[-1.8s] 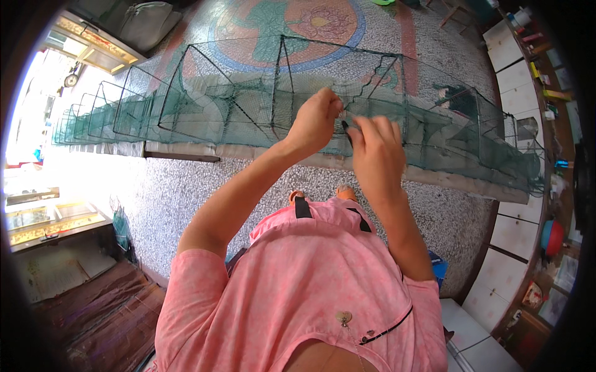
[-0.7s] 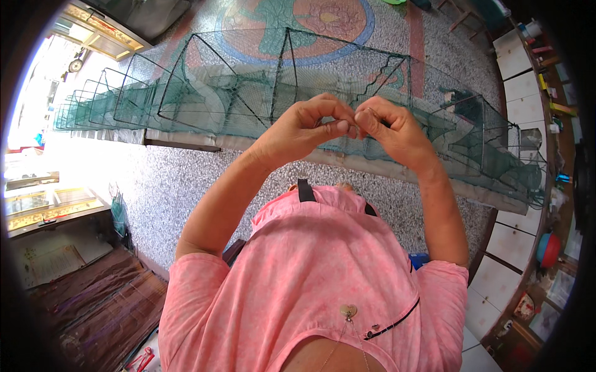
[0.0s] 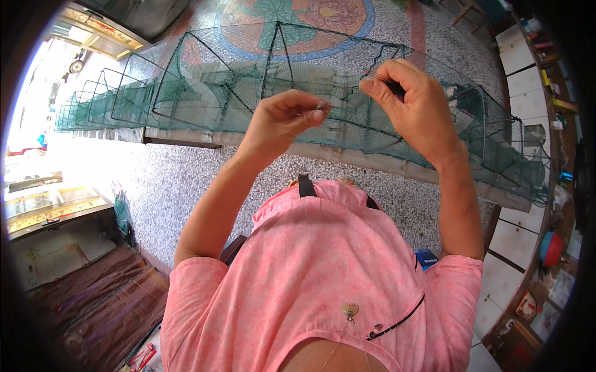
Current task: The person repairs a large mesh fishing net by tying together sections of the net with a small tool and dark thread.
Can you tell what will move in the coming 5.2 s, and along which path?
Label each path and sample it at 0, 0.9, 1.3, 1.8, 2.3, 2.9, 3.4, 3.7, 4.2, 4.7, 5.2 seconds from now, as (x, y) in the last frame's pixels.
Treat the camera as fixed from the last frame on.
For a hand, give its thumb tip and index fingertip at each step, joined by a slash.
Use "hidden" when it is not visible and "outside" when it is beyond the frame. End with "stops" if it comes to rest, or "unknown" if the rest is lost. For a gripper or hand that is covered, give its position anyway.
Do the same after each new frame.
netting needle wound with dark green thread: (396, 88) (394, 86) (394, 96) (450, 125) (498, 76) (469, 27) (437, 18) (462, 14) (401, 101) (361, 152) (352, 128)
left hand: (320, 114)/(320, 108) (337, 119)/(338, 113) (338, 129)/(339, 125) (337, 130)/(340, 126) (335, 129)/(340, 125) (340, 129)/(341, 124) (339, 127)/(343, 122) (344, 127)/(346, 123) (340, 126)/(338, 126) stops
right hand: (364, 86)/(384, 89) (362, 81)/(381, 84) (364, 90)/(375, 89) (492, 76)/(466, 58) unknown

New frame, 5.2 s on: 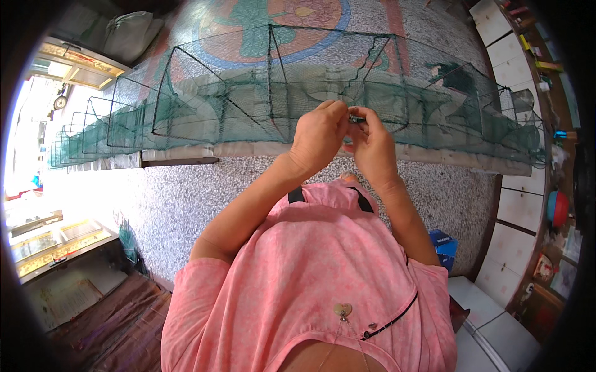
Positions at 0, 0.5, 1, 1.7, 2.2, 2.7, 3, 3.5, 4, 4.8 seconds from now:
netting needle wound with dark green thread: (358, 120) (395, 77) (403, 154) (386, 298) (463, 259) (371, 97) (350, 81) (344, 91) (345, 127) (412, 103)
left hand: (345, 118)/(341, 118) (343, 119)/(341, 120) (346, 124)/(349, 119) (342, 123)/(347, 117) (353, 149)/(357, 142) (310, 147)/(320, 146) (312, 147)/(320, 146) (310, 147)/(317, 147) (317, 148)/(323, 148) (335, 123)/(338, 117)
right hand: (348, 123)/(352, 117) (424, 55)/(420, 56) (290, 262)/(290, 257) outside (505, 331)/(497, 331) (365, 107)/(364, 100) (347, 111)/(349, 104) (343, 119)/(340, 116) (341, 142)/(339, 135) (453, 35)/(427, 49)

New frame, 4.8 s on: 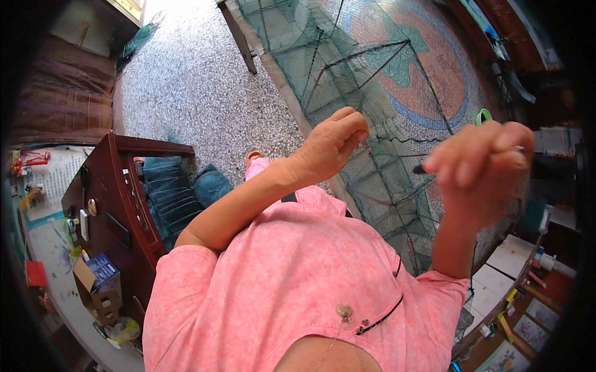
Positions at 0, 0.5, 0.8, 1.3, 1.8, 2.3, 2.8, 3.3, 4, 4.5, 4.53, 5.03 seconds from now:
netting needle wound with dark green thread: (442, 166) (515, 140) (416, 118) (394, 120) (375, 127) (388, 117) (416, 96) (485, 133) (398, 119) (371, 130) (370, 130) hidden
left hand: (357, 134)/(365, 134) (361, 145)/(369, 143) (331, 119)/(336, 125) (335, 129)/(338, 135) (335, 129)/(340, 131) (353, 133)/(362, 125) (350, 129)/(359, 126) (358, 131)/(365, 118) (333, 126)/(337, 132) (335, 130)/(339, 133) (337, 131)/(340, 134) (358, 147)/(360, 134)
right hand: (526, 161)/(499, 145) (573, 137)/(562, 126) (394, 130)/(390, 126) (373, 130)/(372, 123) (349, 137)/(351, 132) (377, 104)/(380, 96) (438, 48)/(421, 35) (555, 96)/(544, 91) (377, 126)/(373, 125) (347, 140)/(351, 134) (347, 139)/(351, 133) (342, 155)/(344, 150)

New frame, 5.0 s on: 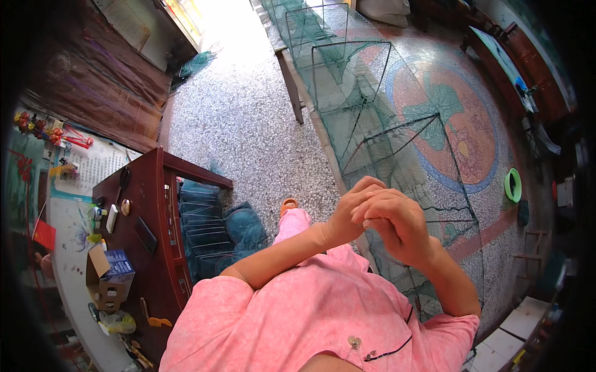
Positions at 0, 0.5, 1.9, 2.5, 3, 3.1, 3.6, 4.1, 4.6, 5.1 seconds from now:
netting needle wound with dark green thread: hidden hidden (389, 190) (415, 188) (413, 185) (413, 185) (412, 183) (387, 186) (393, 180) (410, 174)
left hand: (384, 212)/(387, 200) (381, 204)/(388, 198) (358, 188)/(360, 192) (377, 211)/(381, 194) (362, 175)/(365, 183) (352, 169)/(356, 176) (355, 177)/(357, 185) (354, 183)/(355, 187) (377, 203)/(379, 173) (361, 170)/(365, 175)
right hand: (368, 219)/(369, 215) (463, 186)/(465, 172) (376, 198)/(379, 191) (418, 197)/(421, 175) unknown

